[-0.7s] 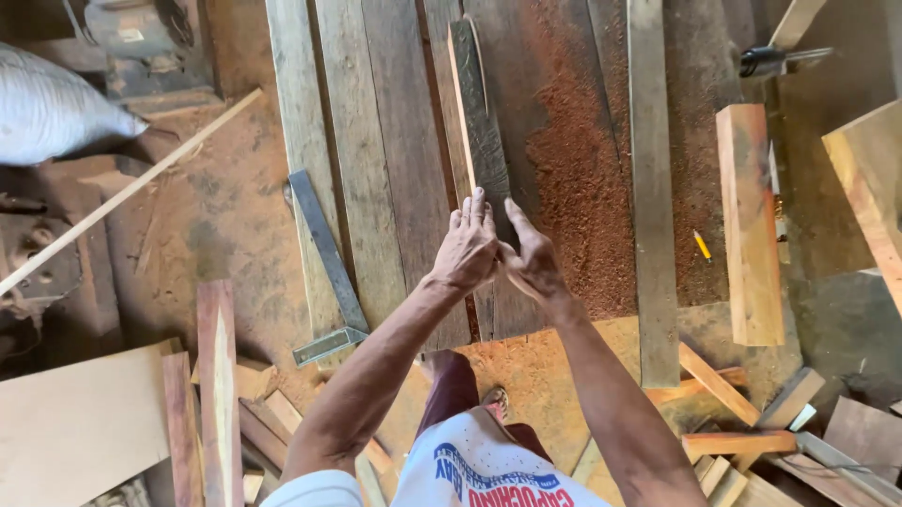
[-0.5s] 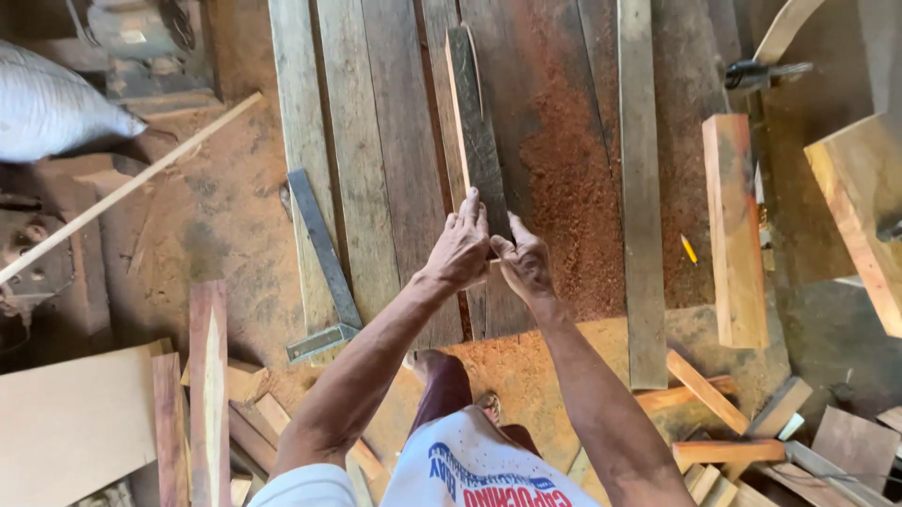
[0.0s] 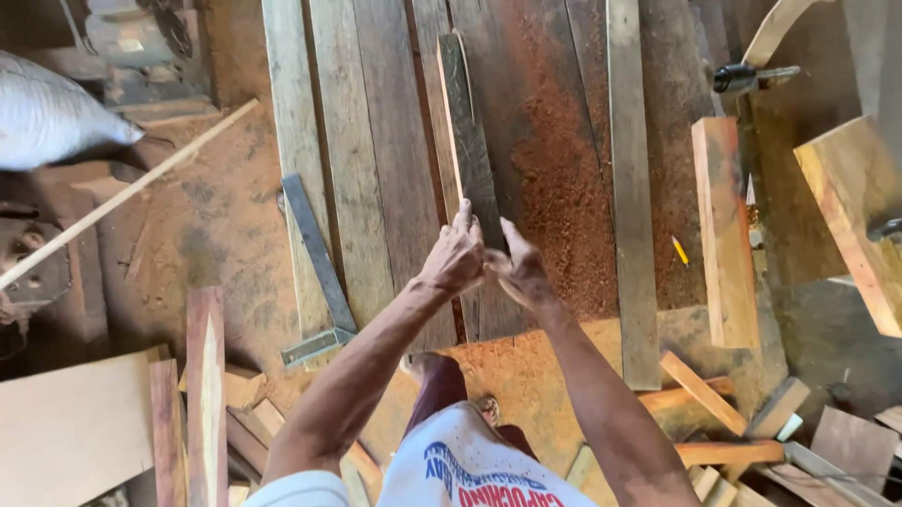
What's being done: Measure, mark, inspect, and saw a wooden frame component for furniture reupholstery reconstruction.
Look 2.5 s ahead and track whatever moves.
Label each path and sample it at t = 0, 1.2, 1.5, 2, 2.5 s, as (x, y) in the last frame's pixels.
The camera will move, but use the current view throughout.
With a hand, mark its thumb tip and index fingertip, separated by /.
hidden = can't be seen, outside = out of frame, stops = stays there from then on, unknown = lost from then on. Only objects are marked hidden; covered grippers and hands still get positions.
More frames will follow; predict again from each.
left hand: (482, 255)/(467, 215) (476, 258)/(469, 209) (480, 255)/(468, 207) (476, 258)/(464, 215) (475, 246)/(462, 232)

